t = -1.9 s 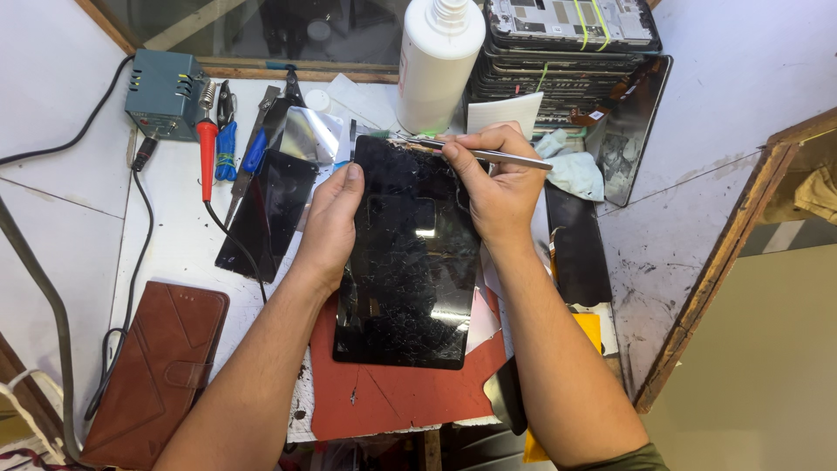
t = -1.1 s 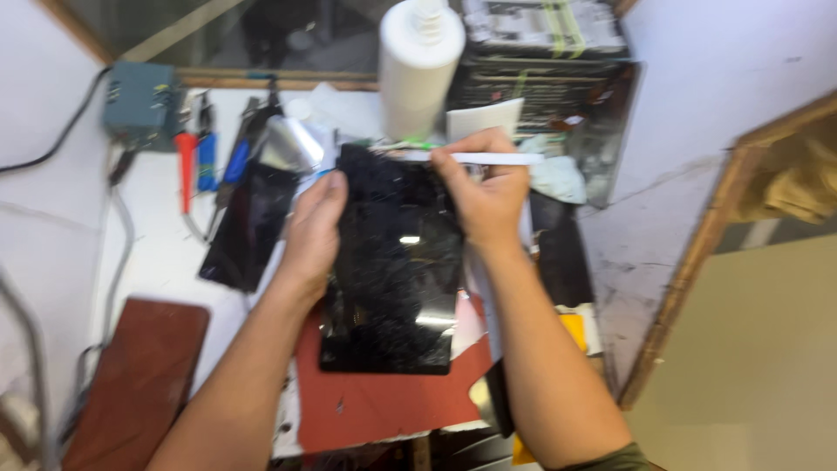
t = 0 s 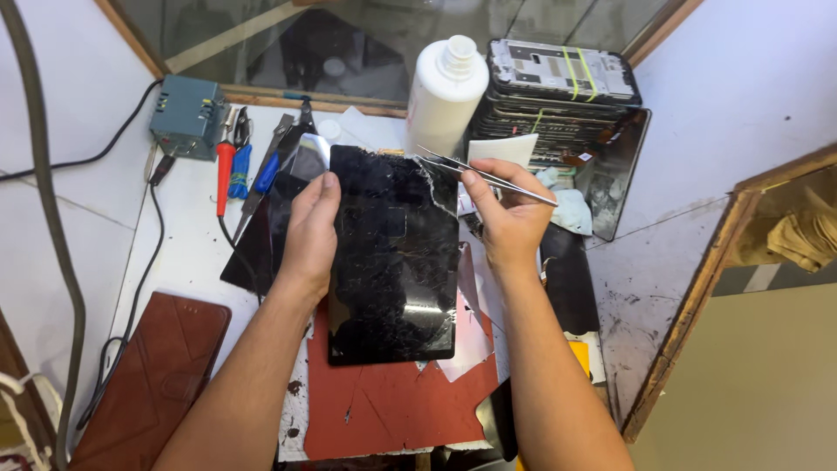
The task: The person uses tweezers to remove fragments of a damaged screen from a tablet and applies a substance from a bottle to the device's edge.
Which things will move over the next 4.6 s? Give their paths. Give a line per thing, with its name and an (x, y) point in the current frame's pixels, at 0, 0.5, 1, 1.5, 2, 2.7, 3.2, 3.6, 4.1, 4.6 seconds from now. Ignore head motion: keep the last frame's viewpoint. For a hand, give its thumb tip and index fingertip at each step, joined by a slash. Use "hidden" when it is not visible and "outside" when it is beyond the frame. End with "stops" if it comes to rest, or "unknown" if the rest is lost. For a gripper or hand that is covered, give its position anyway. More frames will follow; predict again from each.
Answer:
left hand: (329, 176)/(359, 172) (333, 174)/(363, 187) (336, 178)/(367, 188) (338, 176)/(364, 195) (337, 178)/(367, 187) (346, 179)/(363, 207) stops

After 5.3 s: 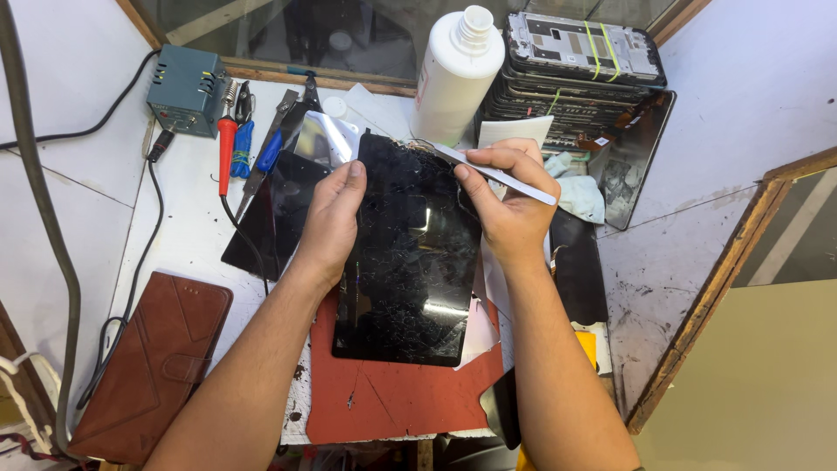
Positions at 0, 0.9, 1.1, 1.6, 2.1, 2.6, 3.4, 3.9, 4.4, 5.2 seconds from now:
metal tweezers: (490, 171) (489, 171) (487, 169) (487, 168) (487, 172) (471, 177) (516, 159) (516, 157) (514, 161) (527, 154)
left hand: (358, 162)/(376, 192) (358, 163)/(381, 188) (358, 162)/(379, 191) (357, 163)/(380, 189) (357, 164)/(382, 186) (360, 165)/(384, 190) (333, 149)/(363, 171) (334, 152)/(368, 165) (338, 153)/(369, 167) (337, 154)/(367, 158)
right hand: (457, 173)/(472, 157) (456, 173)/(469, 155) (459, 171)/(470, 156) (462, 170)/(471, 157) (457, 173)/(470, 159) (448, 178)/(458, 163) (508, 150)/(504, 151) (500, 150)/(502, 147) (501, 155)/(500, 154) (516, 146)/(511, 143)

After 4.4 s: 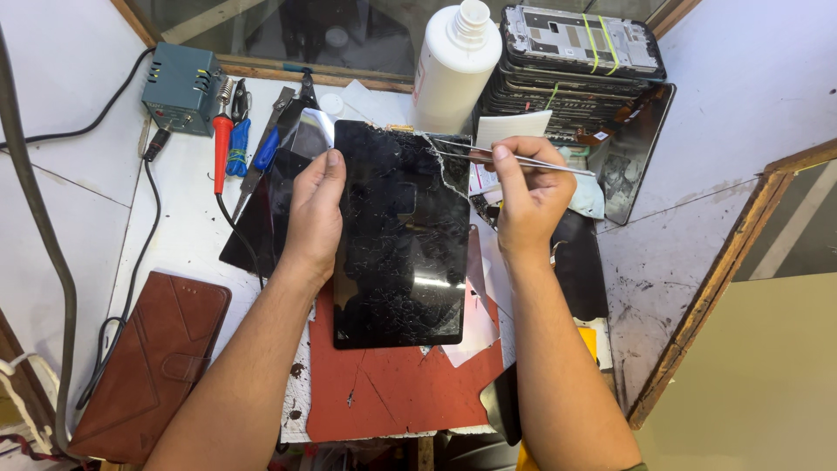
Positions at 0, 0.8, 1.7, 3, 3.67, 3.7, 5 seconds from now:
right hand: (499, 150)/(499, 150) (514, 142)/(509, 138) (472, 154)/(482, 141) (482, 151)/(491, 144) (475, 153)/(484, 145) stops

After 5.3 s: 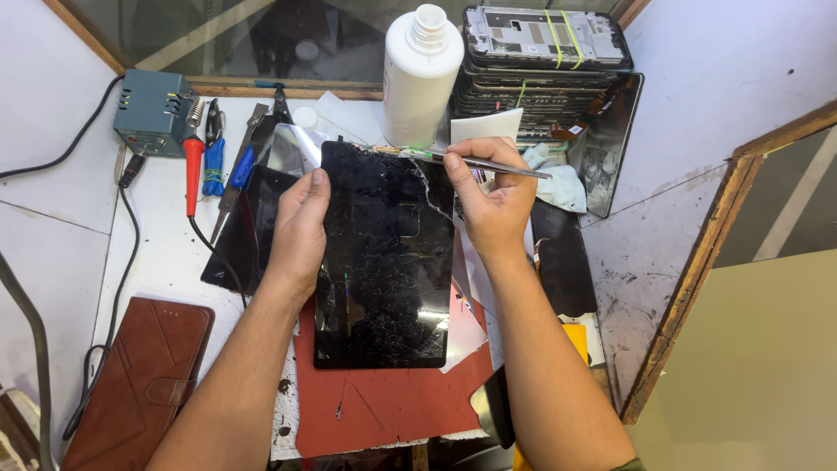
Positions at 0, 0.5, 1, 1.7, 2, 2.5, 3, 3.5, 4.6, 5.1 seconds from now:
cracked black tablet: (385, 256) (386, 257) (386, 257) (380, 268) (360, 247) (349, 251) (385, 264) (396, 259) stops
metal tweezers: (479, 162) (483, 161) (480, 160) (482, 158) (470, 156) (457, 158) (480, 160) (483, 162) stops
left hand: (319, 169)/(353, 179) (323, 171)/(343, 203) (323, 172)/(344, 204) (329, 182)/(335, 202) (323, 172)/(334, 173) (324, 173)/(331, 186) (328, 184)/(339, 197) (334, 176)/(351, 209) (339, 177)/(349, 212) (338, 179)/(357, 212)
right hand: (448, 158)/(454, 153) (450, 157)/(456, 150) (448, 158)/(454, 151) (456, 158)/(461, 152) (452, 159)/(454, 160) (436, 163)/(439, 161) (458, 160)/(462, 155) (452, 160)/(458, 153) stops

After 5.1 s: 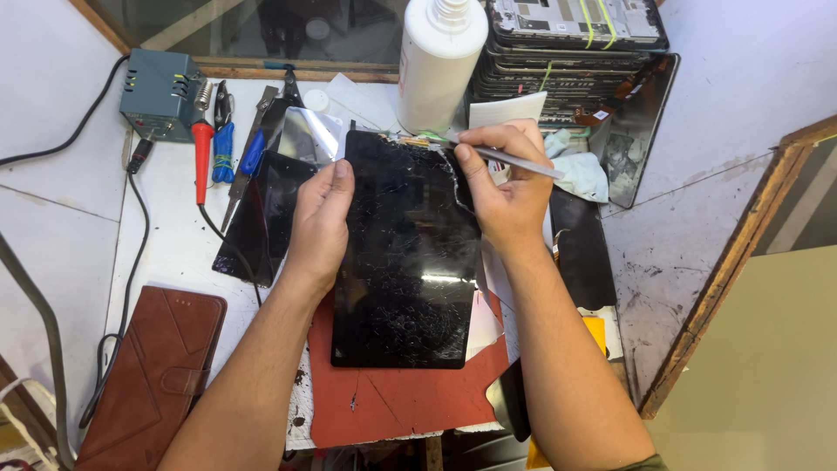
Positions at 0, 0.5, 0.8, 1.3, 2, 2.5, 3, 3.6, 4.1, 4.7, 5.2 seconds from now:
metal tweezers: (494, 154) (511, 148) (495, 153) (494, 155) (492, 161) (495, 157) (495, 160) (488, 166) (487, 165) (498, 153) (495, 156)
right hand: (459, 149)/(467, 142) (474, 146)/(490, 124) (462, 159)/(471, 142) (462, 160)/(469, 145) (457, 159)/(459, 152) (464, 161)/(470, 148) (463, 162)/(468, 150) (458, 167)/(459, 157) (456, 168)/(463, 153) (468, 152)/(474, 140) (459, 155)/(466, 142)

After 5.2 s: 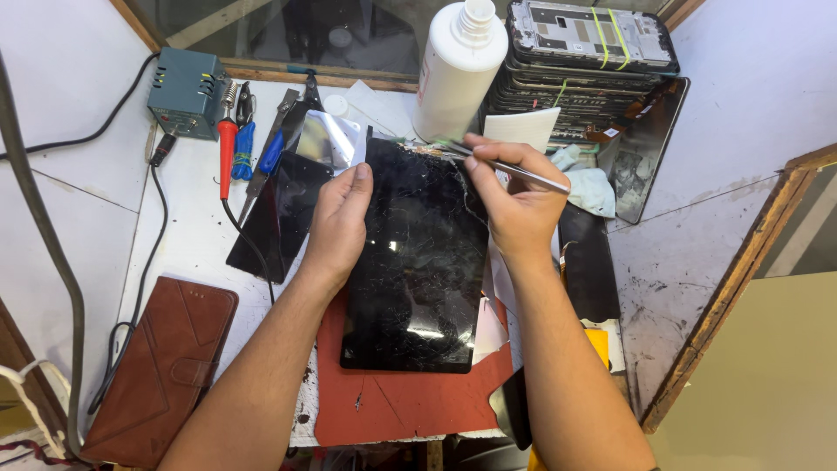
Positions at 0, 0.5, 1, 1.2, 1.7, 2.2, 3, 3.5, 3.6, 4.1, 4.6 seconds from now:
metal tweezers: (505, 166) (514, 153) (497, 161) (500, 163) (491, 170) (493, 175) (491, 177) (511, 173) (512, 171) (517, 171) (516, 164)
right hand: (471, 164)/(478, 152) (483, 155)/(503, 141) (467, 167)/(489, 154) (467, 166)/(489, 155) (462, 172)/(483, 162) (461, 172)/(482, 166) (459, 171)/(481, 170) (478, 162)/(501, 164) (479, 163)/(504, 162) (487, 163)/(512, 162) (490, 154)/(506, 158)

